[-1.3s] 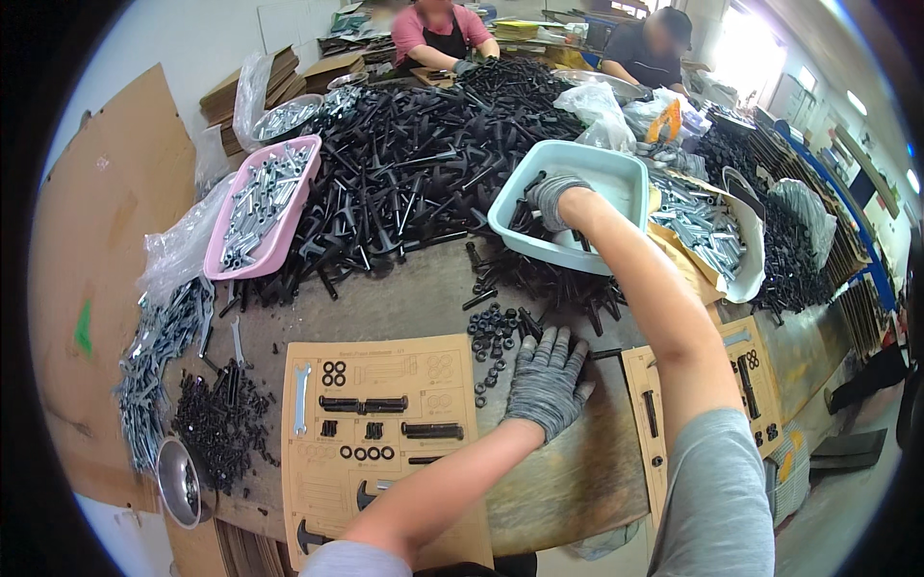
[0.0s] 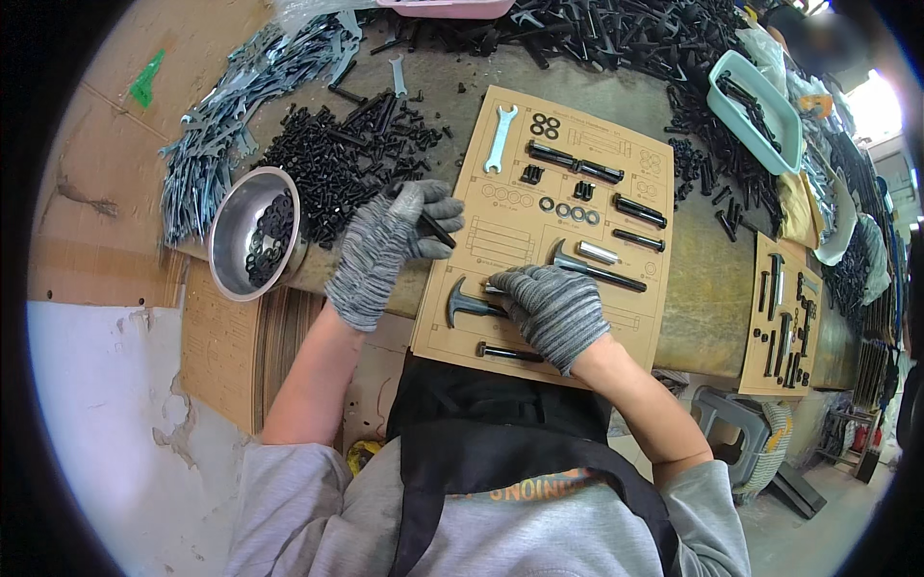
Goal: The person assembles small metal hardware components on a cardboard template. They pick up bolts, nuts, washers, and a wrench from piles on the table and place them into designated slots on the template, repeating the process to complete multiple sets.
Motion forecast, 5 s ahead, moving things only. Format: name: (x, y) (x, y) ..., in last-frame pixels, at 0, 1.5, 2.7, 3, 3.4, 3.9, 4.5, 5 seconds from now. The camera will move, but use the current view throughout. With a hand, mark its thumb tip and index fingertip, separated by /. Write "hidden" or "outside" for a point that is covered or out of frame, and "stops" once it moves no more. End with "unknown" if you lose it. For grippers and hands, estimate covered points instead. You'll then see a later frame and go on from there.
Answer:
long black bolt: (432, 224) (608, 317) stops
black lock nut: hidden hidden (683, 264) (684, 266) (686, 266) (668, 216) (638, 155) (642, 161)
black lock nut: hidden hidden (693, 280) (692, 284) (692, 284) (678, 230) (652, 160) (655, 165)
left hand: (420, 181)/(443, 188) (622, 269)/(614, 252) (682, 270)/(685, 251) (686, 256)/(681, 245) (687, 271)/(684, 260) (640, 157)/(629, 147) (627, 168)/(631, 147) (631, 170)/(635, 142)
right hand: (503, 299)/(499, 285) (690, 244)/(700, 221) (700, 287)/(706, 276) (716, 233)/(721, 231) (715, 286)/(720, 279) (676, 217)/(680, 213) (649, 175)/(650, 161) (691, 179)/(691, 164)

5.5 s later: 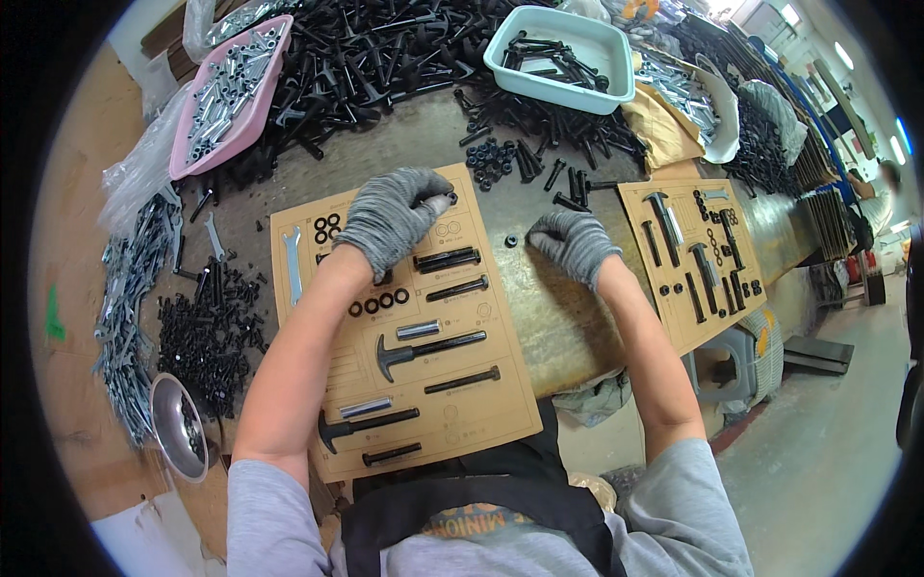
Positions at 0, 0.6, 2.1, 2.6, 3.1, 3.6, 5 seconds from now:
black lock nut: (511, 241) hidden (441, 234) stops
large black hex nut: hidden hidden hidden (534, 223) (512, 262) (483, 312) (485, 309)
left hand: (443, 204)/(440, 189) (345, 256)/(343, 239) (433, 234)/(427, 216) (411, 237)/(404, 216) (258, 330)/(255, 319) (259, 361)/(256, 351) (444, 420)/(441, 407)
right hand: (536, 238)/(536, 232) (460, 237)/(461, 222) (465, 237)/(471, 224) (553, 194)/(552, 186) (531, 228)/(537, 214) (503, 324)/(502, 307) (486, 432)/(477, 420)

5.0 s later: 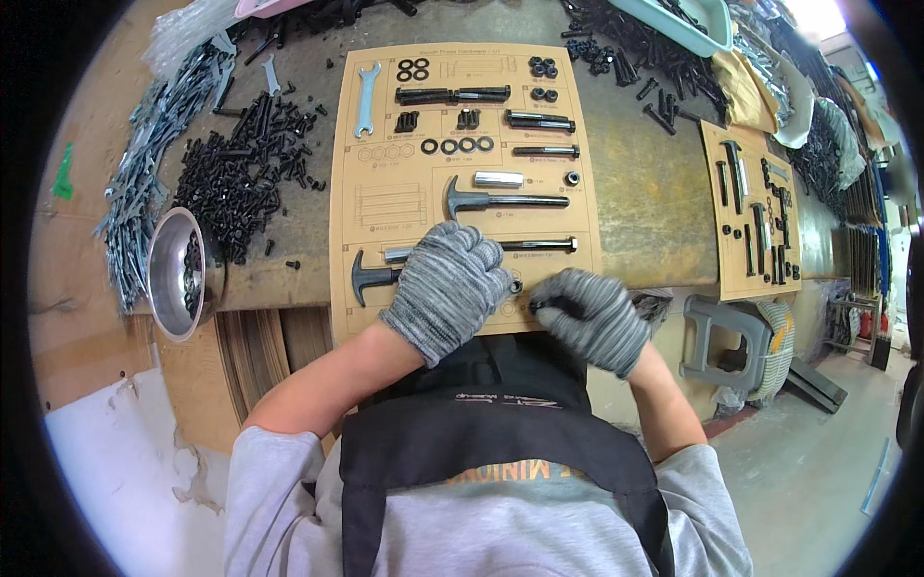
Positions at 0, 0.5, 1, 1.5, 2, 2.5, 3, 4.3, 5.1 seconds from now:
large black hex nut: (536, 306) (521, 309) (506, 312) stops
black lock nut: hidden hidden hidden (610, 119) (610, 119) (616, 135) (621, 150) hidden (368, 161)
black lock nut: hidden hidden hidden hidden (640, 139) (634, 142) (628, 146) hidden (382, 159)
black lock nut: hidden hidden hidden hidden hidden (629, 145) (636, 148) hidden (397, 159)
black lock nut: hidden hidden hidden hidden hidden (648, 143) (647, 152) (406, 156) (412, 157)
left hand: (497, 291)/(498, 276) (499, 279)/(503, 260) (581, 115)/(578, 104) (597, 113)/(592, 99) (597, 142)/(599, 120) (611, 154)/(599, 144) (611, 162)/(608, 121) (382, 167)/(380, 151) (317, 253)/(313, 238)
right hand: (545, 312)/(538, 296) (512, 316)/(515, 308) (585, 67)/(585, 41) (633, 173)/(622, 149) (647, 167)/(659, 144) (646, 145)/(648, 136) (649, 156)/(640, 135) (414, 158)/(417, 151) (614, 177)/(615, 168)

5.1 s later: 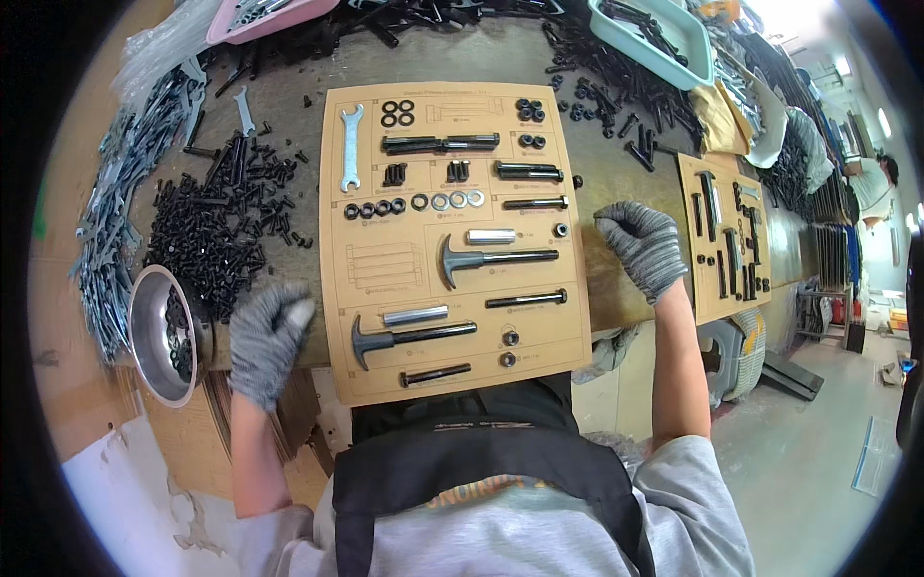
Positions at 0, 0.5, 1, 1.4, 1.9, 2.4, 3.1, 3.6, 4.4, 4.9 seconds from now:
cardboard template with hardware: (455, 235) (455, 235) (455, 235) (455, 235) (449, 229) (455, 241) (490, 256) (673, 218) (724, 245) (717, 242)
long black bolt: (525, 299) (525, 299) (519, 287) (728, 274) stops
large black hex nut: (510, 339) (504, 328) (718, 262) stops
left hand: (309, 311)/(302, 294) (339, 389)/(327, 370) (341, 395)/(329, 376) (343, 398)/(332, 385) (335, 395)/(333, 389) (320, 399)/(318, 391) (341, 404)/(330, 378) (571, 215)/(549, 185) (693, 164)/(695, 162) (681, 165)/(680, 165)
right hand: (600, 223)/(600, 213) (522, 356)/(521, 332) (550, 304)/(547, 288) (583, 118)/(571, 98) (550, 92)/(550, 88) (558, 114)/(554, 107) (602, 151)/(595, 145) (757, 227)/(752, 219) (774, 300)/(773, 298) (764, 302)/(764, 296)

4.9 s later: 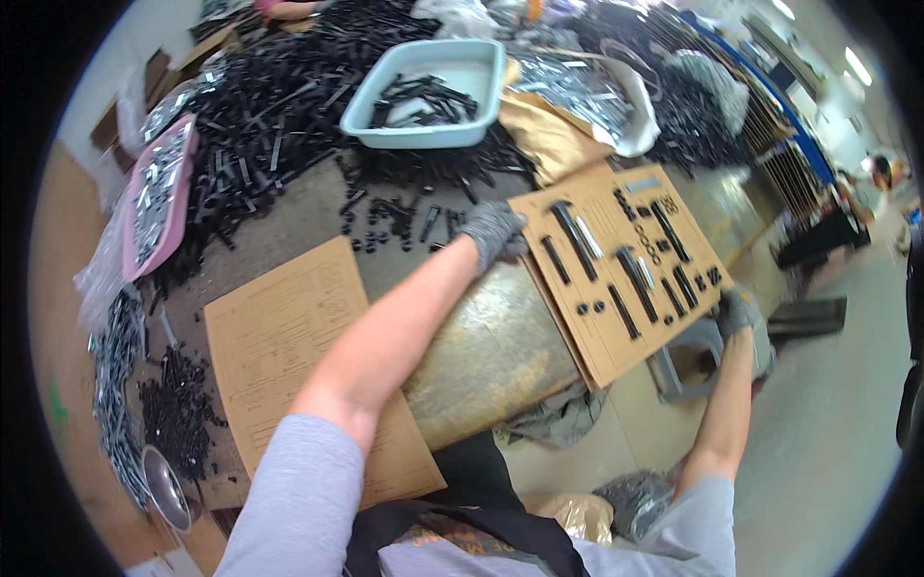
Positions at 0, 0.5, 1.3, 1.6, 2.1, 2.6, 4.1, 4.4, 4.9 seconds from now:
black hex bolt: (429, 224) (429, 224) hidden hidden (236, 308) (234, 331) (262, 339) (265, 338) (253, 341)
black hex bolt: hidden (461, 251) (461, 251) (380, 276) (254, 321) (254, 347) (269, 343) (271, 341) (256, 347)
black hex bolt: hidden (470, 229) (480, 235) (479, 250) (322, 333) (268, 358) (295, 327) stops
left hand: (523, 217)/(526, 216) (415, 232)/(417, 221) (440, 230)/(436, 221) (460, 247)/(459, 232) (251, 331)/(245, 323) (236, 346)/(236, 341) (274, 349)/(266, 335) (274, 347)/(269, 333) (232, 409)/(204, 388)
right hand: (721, 287)/(720, 280) (530, 222)/(526, 214) (485, 203)/(494, 194) (501, 243)/(503, 232) (336, 327)/(334, 319) (388, 254)/(391, 232) (300, 331)/(300, 314) (298, 332)/(297, 315) (333, 316)/(318, 284)

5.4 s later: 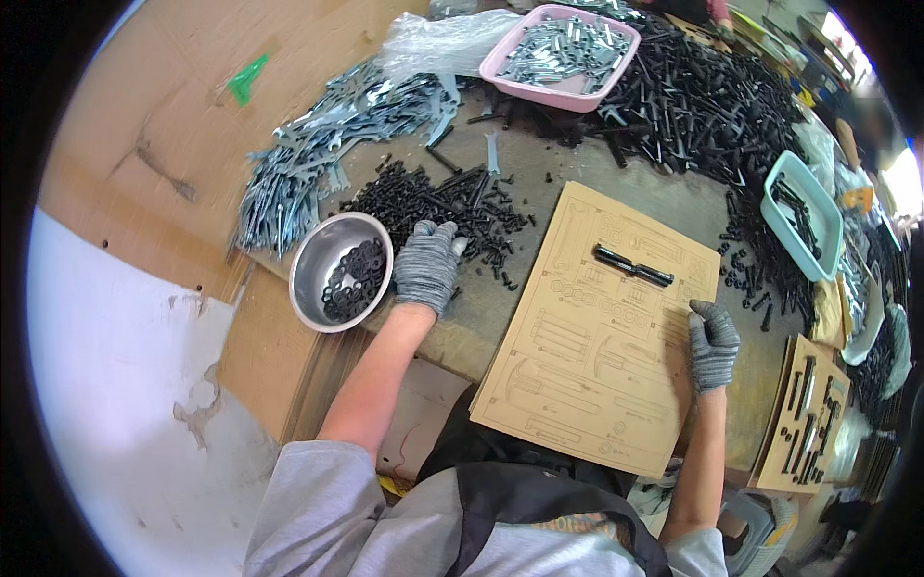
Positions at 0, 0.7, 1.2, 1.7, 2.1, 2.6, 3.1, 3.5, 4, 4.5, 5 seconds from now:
handful of small black screws: (437, 231) (538, 302) (615, 360) stops
small black screw: hidden hidden (624, 334) (648, 296) (635, 295) stops
left hand: (461, 242)/(450, 225) (646, 321)/(638, 314) (608, 298)/(610, 281) (632, 304)/(643, 284) (627, 305)/(618, 294) (598, 332)/(601, 321) (613, 301)/(605, 290) (625, 305)/(629, 280) (628, 300)/(629, 284) (609, 320)/(603, 313) (611, 322)/(603, 309)
right hand: (693, 317)/(696, 304) (662, 319)/(662, 310) (635, 336)/(635, 327) (649, 303)/(654, 298) (641, 292)/(644, 292) (645, 366)/(639, 352) (633, 289)/(638, 286) (646, 299)/(647, 291) (644, 299)/(646, 290) (626, 354)/(631, 345) (645, 308)/(648, 307)

